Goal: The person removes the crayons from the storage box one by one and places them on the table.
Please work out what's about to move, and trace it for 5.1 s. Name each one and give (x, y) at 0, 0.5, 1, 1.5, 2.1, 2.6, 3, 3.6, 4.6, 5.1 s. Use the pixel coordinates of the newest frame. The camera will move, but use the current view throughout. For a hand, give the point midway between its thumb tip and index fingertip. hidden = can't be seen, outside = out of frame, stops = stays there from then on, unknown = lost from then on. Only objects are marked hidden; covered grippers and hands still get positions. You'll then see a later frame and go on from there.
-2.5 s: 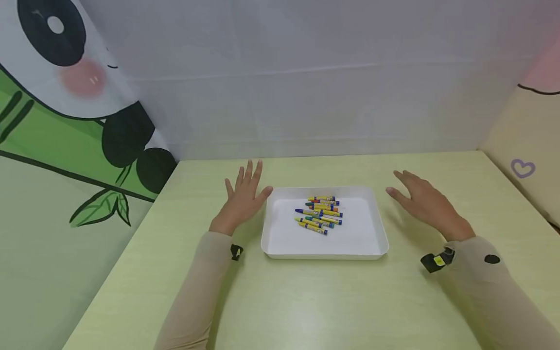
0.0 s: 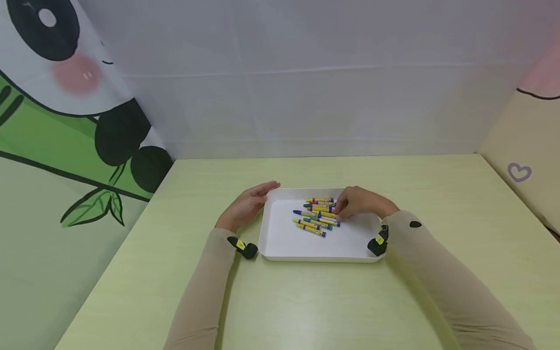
yellow crayon: (327, 215) (327, 214) (326, 215) (328, 212) (345, 204) (369, 190) (374, 192) (380, 197) (385, 205) (386, 206)
right hand: (330, 217) (331, 217) (331, 216) (334, 213) (347, 209) (370, 196) (375, 199) (382, 204) (386, 211) (385, 210)

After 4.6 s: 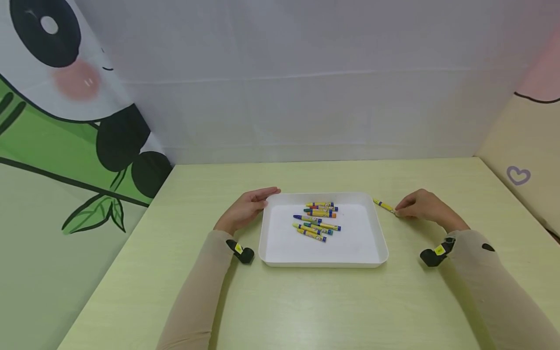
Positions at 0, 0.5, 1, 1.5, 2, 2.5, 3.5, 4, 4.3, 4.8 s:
right hand: (386, 213) (385, 211) (380, 201) (367, 193) (347, 199) (334, 212) (327, 224) stops

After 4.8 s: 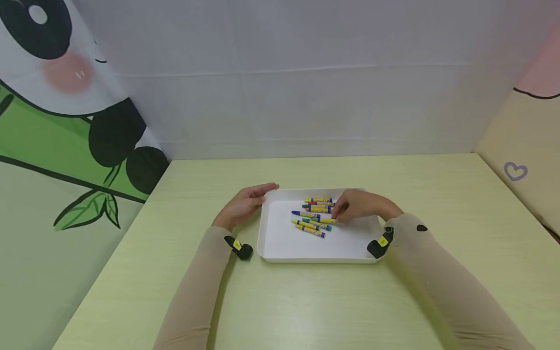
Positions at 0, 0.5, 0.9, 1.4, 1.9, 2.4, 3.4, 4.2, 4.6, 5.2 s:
light blue crayon with yellow wrapper: (325, 220) (329, 216) (339, 205) (359, 188) (379, 190) (388, 196) (391, 202) stops
right hand: (328, 220) (333, 215) (342, 206) (362, 193) (379, 194) (388, 200) (391, 205) (392, 203) (390, 196) (377, 188)

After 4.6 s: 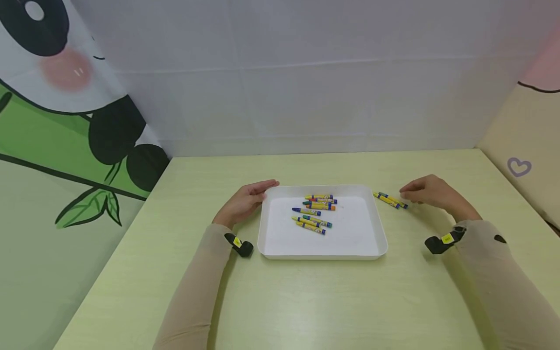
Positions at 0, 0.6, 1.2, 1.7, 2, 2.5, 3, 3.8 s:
right hand: (391, 193) (378, 185) (358, 186) (342, 193) (335, 198) (328, 203) (326, 207) (323, 209)

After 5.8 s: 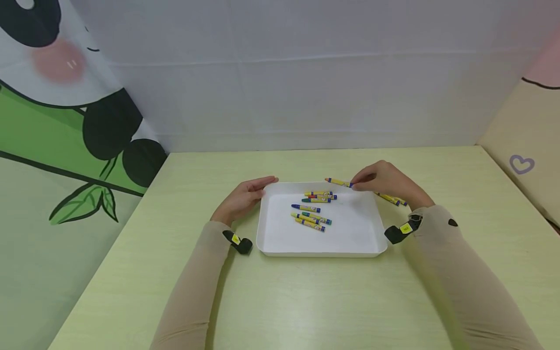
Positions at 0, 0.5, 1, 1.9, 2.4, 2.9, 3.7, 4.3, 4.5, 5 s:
orange crayon with yellow wrapper: (339, 182) (358, 179) (376, 180) (393, 186) (397, 191) stops
right hand: (344, 186) (361, 184) (378, 186) (395, 193) (399, 197) (400, 199) (398, 198) (390, 186) (385, 181) (367, 180)

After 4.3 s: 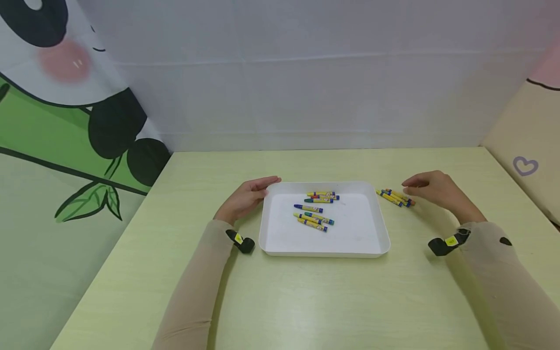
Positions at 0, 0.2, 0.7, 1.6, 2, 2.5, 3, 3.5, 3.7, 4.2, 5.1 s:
dark blue crayon with yellow wrapper: (308, 208) (308, 208) (308, 208) (308, 208) (308, 208) (308, 208) (308, 206) (308, 206) (308, 207) (311, 204) (337, 188)
right hand: (393, 187) (388, 182) (370, 181) (329, 190) (317, 198) (311, 206) (309, 209) (308, 210) (309, 210) (312, 206) (341, 192)

